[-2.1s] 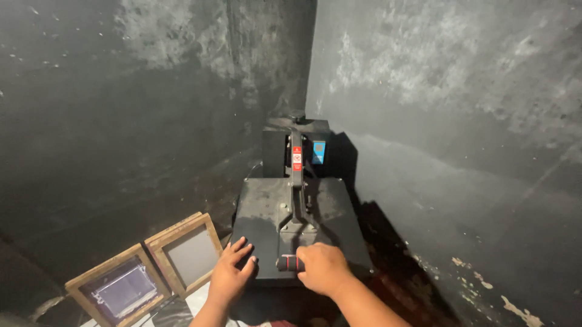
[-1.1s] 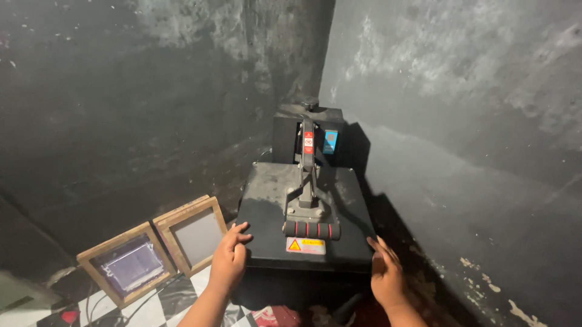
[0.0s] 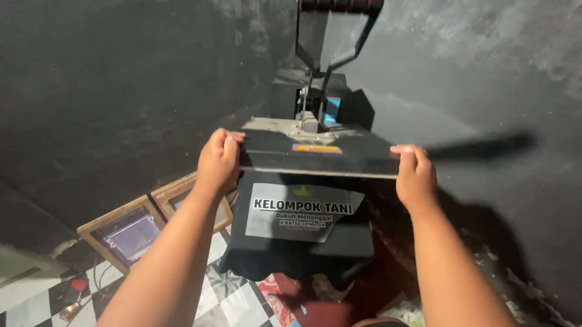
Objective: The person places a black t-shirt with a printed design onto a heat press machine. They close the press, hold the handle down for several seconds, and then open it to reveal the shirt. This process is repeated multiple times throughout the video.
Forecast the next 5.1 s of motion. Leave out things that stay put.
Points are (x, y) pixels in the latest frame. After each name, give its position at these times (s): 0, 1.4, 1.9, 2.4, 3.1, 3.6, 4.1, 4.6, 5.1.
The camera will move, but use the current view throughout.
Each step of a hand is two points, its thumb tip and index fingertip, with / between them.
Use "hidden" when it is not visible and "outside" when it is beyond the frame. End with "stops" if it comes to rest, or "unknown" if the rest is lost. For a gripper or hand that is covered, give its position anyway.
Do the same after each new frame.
black heat press lid with lever handle: (316, 148) (316, 122) stops
left hand: (232, 138)/(240, 143) (252, 231)/(253, 218) (254, 237)/(254, 222) (253, 236)/(254, 221) (251, 232)/(252, 220) (249, 231)/(250, 216) (273, 255)/(280, 235) (272, 257)/(281, 238) (271, 258)/(277, 232)
right hand: (408, 148)/(392, 150) (345, 238)/(334, 221) (347, 239)/(337, 224) (347, 241)/(338, 226) (345, 240)/(336, 225) (344, 240)/(335, 224) (337, 248)/(327, 232) (337, 250)/(327, 232) (338, 253)/(328, 231)

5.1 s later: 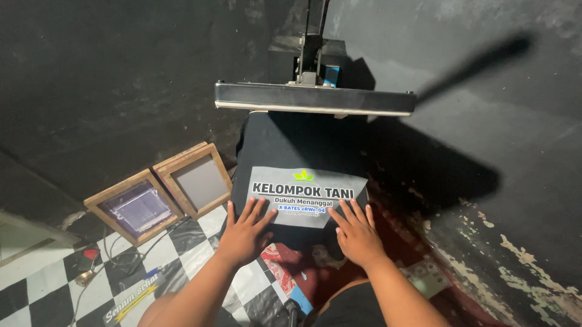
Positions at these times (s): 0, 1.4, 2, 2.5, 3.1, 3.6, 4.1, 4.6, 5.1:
black heat press lid with lever handle: (314, 97) (315, 124) (305, 172) (304, 175) (305, 184) (305, 181) (304, 170) stops
left hand: (271, 237)/(276, 211) (233, 116)/(224, 127) (230, 204)/(221, 221) (229, 208)/(223, 224) (228, 212)/(221, 224) (256, 199)/(249, 179) (277, 188)/(265, 173) stops
right hand: (338, 231)/(328, 210) (400, 123)/(414, 141) (378, 209)/(383, 225) (377, 213)/(380, 225) (379, 216)/(381, 224) (366, 208)/(370, 185) (340, 194)/(340, 176) (339, 193)/(339, 175) (340, 193)/(336, 173)

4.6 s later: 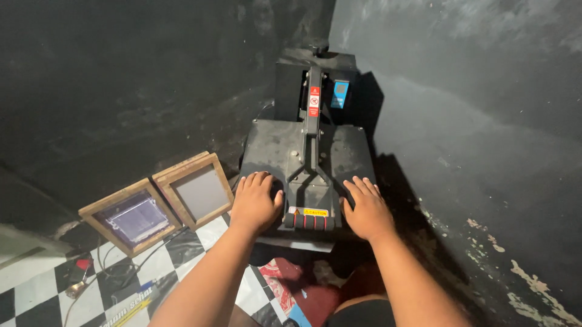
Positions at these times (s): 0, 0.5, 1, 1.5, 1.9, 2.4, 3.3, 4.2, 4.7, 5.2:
left hand: (282, 193)/(273, 180) (282, 193)/(274, 180) (282, 193)/(277, 177) (287, 191)/(275, 174) (288, 190)/(276, 172) (288, 191)/(276, 171) (286, 193)/(275, 169) (267, 254)/(267, 245) unknown

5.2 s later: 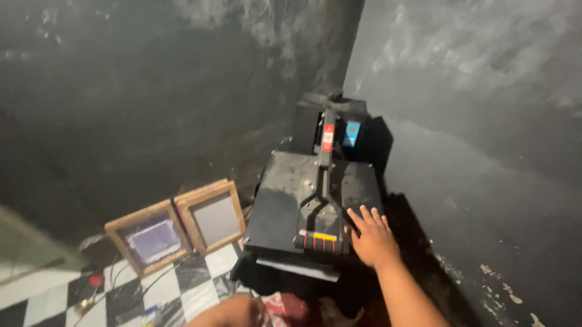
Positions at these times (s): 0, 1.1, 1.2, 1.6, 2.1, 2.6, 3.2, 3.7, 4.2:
left hand: outside/(266, 317) (292, 219)/(289, 209) stops

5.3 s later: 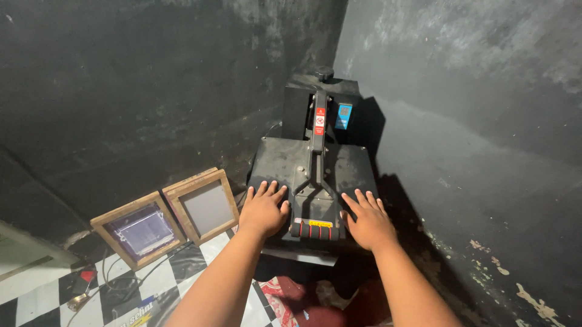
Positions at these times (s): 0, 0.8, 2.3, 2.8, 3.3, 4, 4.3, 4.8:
left hand: (287, 202)/(285, 189) (286, 204)/(291, 192) (290, 220)/(294, 212) (291, 219)/(293, 211) (293, 212)/(291, 197) (296, 212)/(292, 198) (284, 213)/(283, 206) (274, 206)/(284, 183)
right hand: (348, 214)/(343, 195) (347, 212)/(342, 197) (345, 218)/(342, 222) (345, 217)/(343, 216) (346, 215)/(343, 207) (345, 214)/(339, 206) (348, 218)/(344, 212) (361, 209)/(349, 201)

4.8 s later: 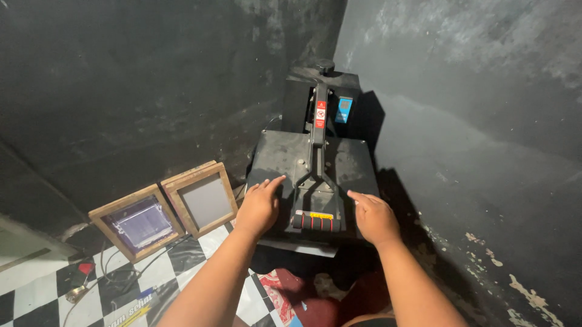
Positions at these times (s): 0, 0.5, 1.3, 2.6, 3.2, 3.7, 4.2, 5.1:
left hand: (275, 199)/(285, 176) (281, 200)/(284, 186) (284, 199)/(285, 195) (283, 211)/(281, 196) (288, 202)/(280, 185) (287, 202)/(279, 186) (284, 206)/(277, 186) (284, 206)/(277, 186)
right hand: (361, 202)/(349, 194) (370, 204)/(359, 179) (367, 202)/(362, 210) (295, 228)/(305, 225) (298, 228)/(308, 225) (317, 231)/(320, 222) (316, 233)/(318, 220) (317, 228)/(320, 223)

